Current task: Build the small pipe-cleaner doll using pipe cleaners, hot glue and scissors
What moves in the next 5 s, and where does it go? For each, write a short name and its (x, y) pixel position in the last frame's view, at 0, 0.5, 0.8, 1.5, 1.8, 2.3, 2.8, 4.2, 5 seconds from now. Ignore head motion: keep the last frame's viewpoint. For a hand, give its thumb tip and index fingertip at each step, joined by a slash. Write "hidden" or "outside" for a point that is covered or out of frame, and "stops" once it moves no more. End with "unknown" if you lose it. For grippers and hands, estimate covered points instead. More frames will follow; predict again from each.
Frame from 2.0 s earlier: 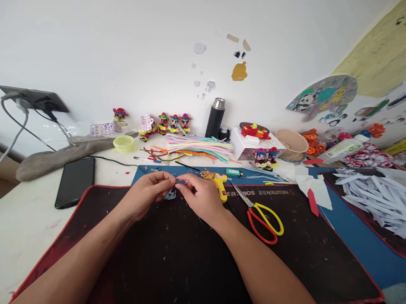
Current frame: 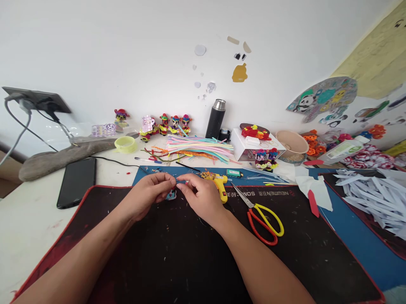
left hand: (180, 180)/(174, 188) (180, 180)/(174, 189) (180, 179)/(173, 189) (181, 180)/(175, 188) (180, 182)/(173, 190) (180, 179)/(175, 186) (179, 178)/(178, 179) stops
right hand: (179, 184)/(176, 180) (179, 184)/(175, 184) (178, 185)/(176, 183) (176, 185)/(176, 183) (176, 186)/(176, 186) (180, 181)/(180, 185) stops

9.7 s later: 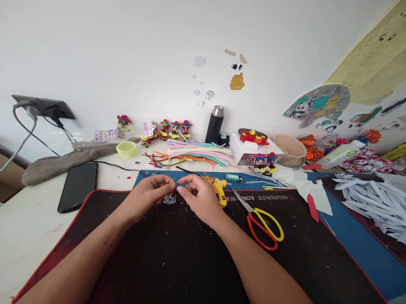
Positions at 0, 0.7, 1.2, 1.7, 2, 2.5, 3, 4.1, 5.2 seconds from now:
red and yellow handled scissors: (259, 220) (259, 220) (259, 220) (259, 220) (259, 220) (259, 220) (259, 220) (263, 225) (206, 246)
thin black cord: (201, 227) (201, 226) (201, 226) (201, 226) (201, 227) (202, 226) (200, 231) (226, 234) (226, 234)
right hand: (178, 188)/(177, 186) (178, 190)/(176, 189) (180, 188)/(178, 191) (180, 187)/(180, 191) (181, 187)/(181, 191) (179, 187)/(179, 190) (195, 193)/(194, 194) (256, 221)/(257, 219) (216, 230)/(190, 223)

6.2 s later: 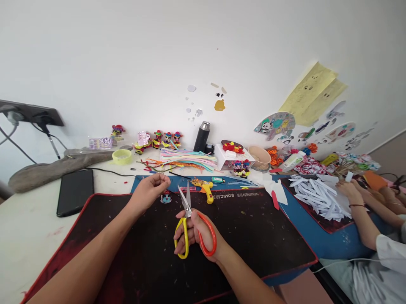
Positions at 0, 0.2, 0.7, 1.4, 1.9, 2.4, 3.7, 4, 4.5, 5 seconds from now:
red and yellow handled scissors: (192, 223) (189, 221) (185, 217) (187, 218) (187, 217) (187, 218) (183, 219) (181, 218) (184, 218) (190, 219)
left hand: (174, 181)/(169, 184) (175, 182)/(169, 185) (177, 189)/(173, 191) (178, 192)/(175, 193) (178, 192)/(175, 194) (178, 192)/(174, 194) (180, 192)/(172, 195) (179, 191)/(172, 193) (181, 190)/(173, 193) (182, 193)/(176, 196)
right hand: (195, 209)/(177, 217) (186, 208)/(175, 218) (178, 205)/(171, 213) (178, 205)/(174, 214) (176, 205)/(176, 215) (176, 207)/(176, 216) (167, 214)/(172, 218) (169, 217)/(172, 218) (170, 215)/(174, 217) (173, 212)/(180, 219)

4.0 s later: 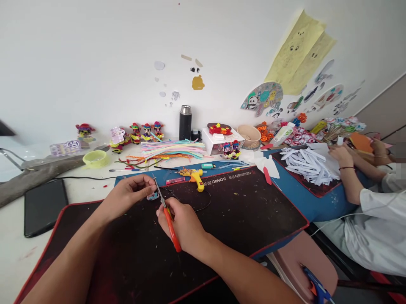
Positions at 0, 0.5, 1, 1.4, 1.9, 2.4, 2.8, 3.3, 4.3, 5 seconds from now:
red and yellow handled scissors: (167, 214) (170, 214) (176, 214) (175, 215) (172, 215) (171, 216) (182, 217) (189, 214) stops
left hand: (160, 186)/(155, 190) (162, 185)/(156, 190) (166, 188)/(161, 192) (167, 189)/(162, 193) (166, 187)/(162, 189) (165, 187)/(161, 188) (170, 191)/(168, 194) (177, 186)/(176, 192) (179, 189)/(180, 193) (178, 189)/(179, 193)
right hand: (156, 215)/(159, 215) (155, 213)/(161, 213) (158, 209)/(167, 215) (156, 210)/(166, 215) (154, 214)/(163, 216) (156, 217)/(164, 216) (164, 211)/(174, 216) (178, 207)/(179, 208) stops

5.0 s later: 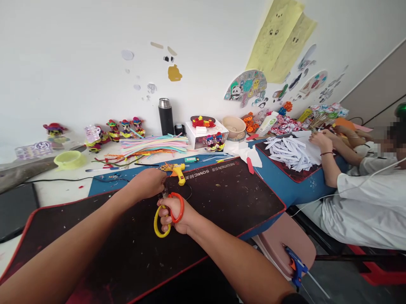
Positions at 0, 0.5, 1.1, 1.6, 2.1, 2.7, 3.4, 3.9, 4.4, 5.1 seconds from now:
red and yellow handled scissors: (167, 208) (168, 207) (171, 210) (211, 186) (211, 188) (207, 185) stops
thin black cord: (189, 197) (189, 197) (189, 197) (189, 197) (189, 197) (168, 204) (167, 204) (150, 190) (148, 195) (159, 198)
left hand: (159, 185)/(160, 188) (158, 186)/(157, 190) (144, 180)/(142, 183) (148, 176)/(145, 180) (143, 176)/(140, 181) (139, 177)/(138, 181) (141, 178)/(140, 182) (139, 178)/(139, 181) (139, 176)/(138, 181) (139, 172)/(138, 177)
right hand: (154, 201)/(159, 203) (155, 200)/(159, 203) (166, 195)/(157, 207) (199, 187)/(207, 190) (211, 183)/(211, 180) (164, 187)/(165, 186) (164, 188)/(165, 188) (152, 200)/(151, 200) (147, 193)/(146, 195) (134, 167)/(139, 171)

